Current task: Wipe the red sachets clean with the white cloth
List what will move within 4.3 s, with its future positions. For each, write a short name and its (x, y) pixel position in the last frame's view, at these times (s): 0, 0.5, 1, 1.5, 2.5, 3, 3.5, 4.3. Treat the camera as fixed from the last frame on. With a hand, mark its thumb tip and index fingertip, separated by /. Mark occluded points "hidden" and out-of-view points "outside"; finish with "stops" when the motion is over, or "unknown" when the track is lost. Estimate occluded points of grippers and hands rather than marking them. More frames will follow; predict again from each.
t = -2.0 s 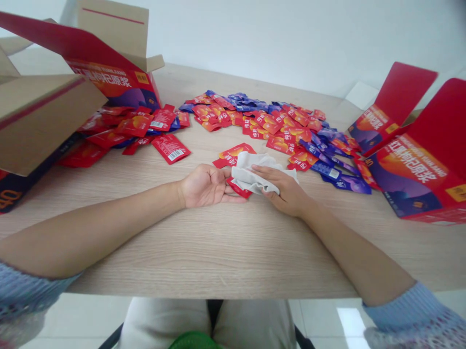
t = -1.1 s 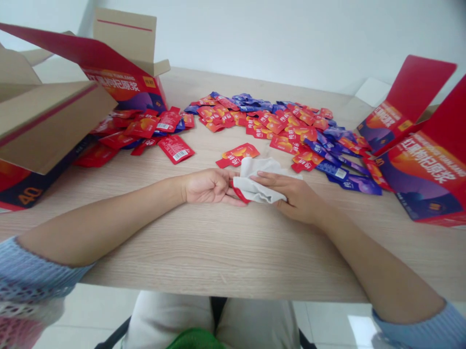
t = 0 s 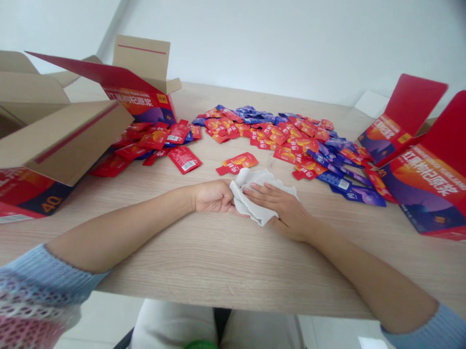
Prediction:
white cloth: (259, 194) (271, 180) (274, 179) (263, 194) (267, 193) (265, 193) (270, 190) (259, 208)
red sachet: (255, 198) (254, 198) (254, 199) (251, 202) (246, 207) (241, 205) (247, 204) hidden
left hand: (224, 208)/(253, 195) (229, 208)/(261, 192) (234, 213)/(261, 193) (227, 211)/(253, 196) (230, 210)/(258, 195) (234, 210)/(255, 196) (234, 211)/(257, 197) (229, 210)/(258, 197)
right hand: (261, 218)/(243, 196) (273, 195)/(261, 181) (269, 195)/(258, 180) (265, 212)/(246, 195) (274, 209)/(258, 197) (264, 214)/(250, 193) (273, 207)/(254, 192) (264, 219)/(240, 213)

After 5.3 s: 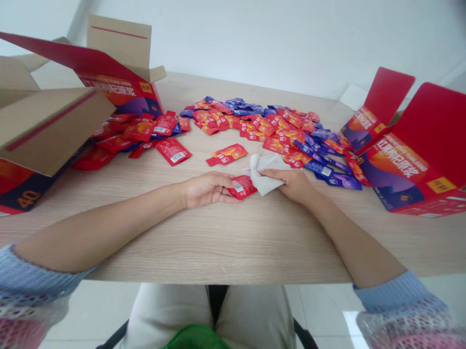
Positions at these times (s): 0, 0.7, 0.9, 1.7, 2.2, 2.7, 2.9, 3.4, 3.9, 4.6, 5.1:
white cloth: (268, 173) (276, 155) (272, 160) (252, 182) (261, 165) (261, 172) (260, 175) (267, 167) (246, 189) (273, 167) (247, 187)
red sachet: (242, 186) (239, 178) (240, 168) (241, 180) (241, 187) (228, 181) (226, 178) (228, 182) (221, 200) (243, 194) (221, 201)
left hand: (239, 188)/(248, 183) (240, 191)/(242, 187) (233, 179)/(235, 172) (233, 213)/(238, 211) (233, 210)/(242, 203) (228, 205)/(235, 188) (226, 204)/(230, 184) (220, 206)/(226, 192) (228, 223)/(235, 214) (231, 225)/(240, 207) (233, 226)/(235, 214)
right hand: (274, 181)/(259, 173) (287, 160)/(281, 156) unknown

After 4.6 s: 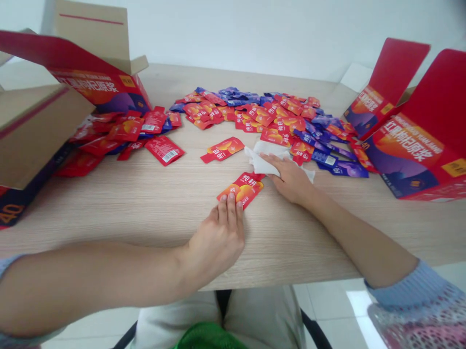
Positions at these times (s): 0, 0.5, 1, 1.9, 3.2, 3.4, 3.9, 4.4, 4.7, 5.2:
white cloth: (273, 160) (245, 183) (275, 160) (254, 174) (262, 162) (269, 159) (242, 185) (260, 163) (265, 152) (250, 167)
red sachet: (242, 191) (219, 200) (240, 191) (222, 189) (231, 185) (232, 183) (213, 198) (226, 186) (222, 186) (218, 192)
left hand: (231, 226)/(239, 205) (233, 226)/(234, 212) (232, 222)/(237, 202) (230, 217)/(232, 195) (230, 217)/(234, 197) (230, 218)/(235, 198) (231, 220)/(231, 208) (228, 217)/(232, 195) (227, 218)/(227, 201) (227, 219)/(233, 200)
right hand: (269, 173)/(260, 155) (249, 208)/(225, 187) (270, 176)/(257, 159) (257, 196)/(236, 177) (251, 182)/(241, 162) (261, 177)/(253, 158) (246, 202)/(227, 181) (257, 184)/(242, 164) (271, 169)/(266, 155) (255, 187)/(233, 172)

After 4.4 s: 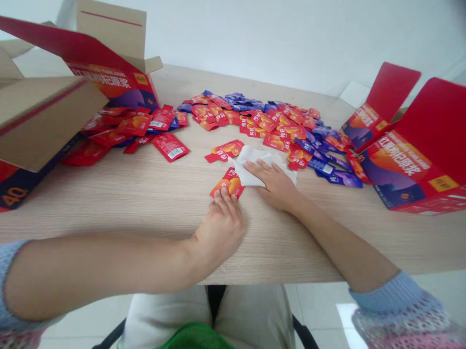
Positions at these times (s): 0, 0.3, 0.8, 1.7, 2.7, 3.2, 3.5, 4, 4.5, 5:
white cloth: (261, 166) (267, 156) (252, 169) (250, 181) (244, 187) (270, 166) (257, 165) (264, 173) (281, 160) (265, 174)
red sachet: (229, 185) (225, 185) (220, 190) hidden hidden (240, 194) (243, 191) (240, 194) (245, 190) (238, 192)
left hand: (228, 215)/(234, 195) (227, 216)/(228, 200) (228, 216)/(234, 199) (230, 179)/(236, 167) (226, 209)/(225, 206) (241, 209)/(221, 186) (245, 204)/(221, 194) (245, 204)/(222, 195) (243, 200)/(222, 186) (244, 200)/(225, 184)
right hand: (257, 186)/(244, 166) (272, 172)/(268, 159) (255, 189)/(235, 172) (257, 198)/(237, 171) (244, 209)/(224, 184) (268, 182)/(254, 163) (264, 182)/(260, 154) (257, 191)/(246, 172) (304, 160)/(275, 152) (263, 193)/(246, 171)

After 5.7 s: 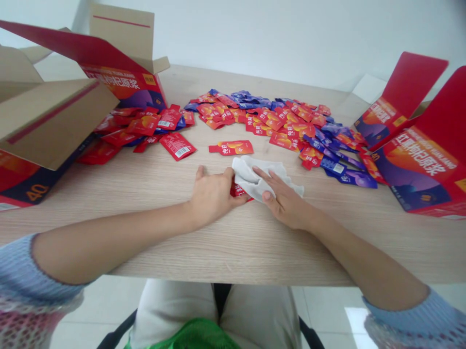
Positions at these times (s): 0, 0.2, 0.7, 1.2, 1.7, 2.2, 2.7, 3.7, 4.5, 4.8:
white cloth: (262, 179) (268, 176) (276, 172) (272, 174) (268, 177) (280, 178) (286, 166) (280, 169) (281, 178) (290, 173)
red sachet: (241, 192) (239, 184) (250, 184) (245, 186) (243, 183) (242, 182) (253, 180) (252, 181) (244, 183) (251, 180)
left hand: (249, 195)/(233, 179) (250, 194)/(238, 177) (249, 191)/(236, 177) (248, 193)/(239, 177) (248, 190)/(234, 175) (251, 197)/(239, 173) (252, 196)/(244, 170) (252, 196)/(244, 172) stops
right hand: (258, 197)/(246, 172) (260, 194)/(247, 174) (272, 182)/(265, 157) (272, 190)/(253, 174) (274, 190)/(259, 162) (290, 189)/(255, 183) (305, 173)/(282, 158) (294, 177)/(273, 164) (292, 195)/(257, 187) (304, 186)/(273, 178)

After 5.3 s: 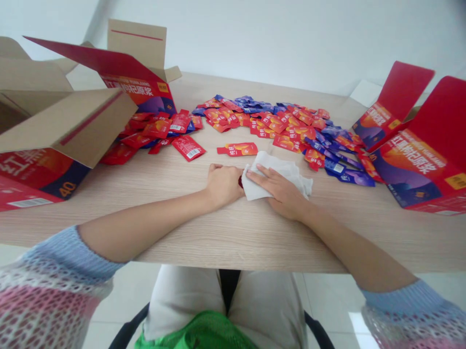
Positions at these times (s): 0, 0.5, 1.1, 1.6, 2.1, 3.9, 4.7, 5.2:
white cloth: (274, 175) (291, 172) (273, 180) (297, 171) (283, 176) (296, 172) stops
red sachet: (241, 181) (259, 180) (241, 177) (260, 179) (245, 179) (259, 179) stops
left hand: (254, 187)/(243, 182) (260, 193)/(248, 171) (250, 187)/(247, 178) (260, 193)/(247, 171) (253, 191)/(249, 175) (255, 191)/(251, 172) stops
right hand: (272, 194)/(249, 174) (297, 181)/(283, 172) (272, 198)/(245, 181) (289, 176)/(279, 160) (276, 187)/(264, 173) (290, 166)/(279, 165) (281, 177)/(276, 164) (276, 180)/(266, 167)

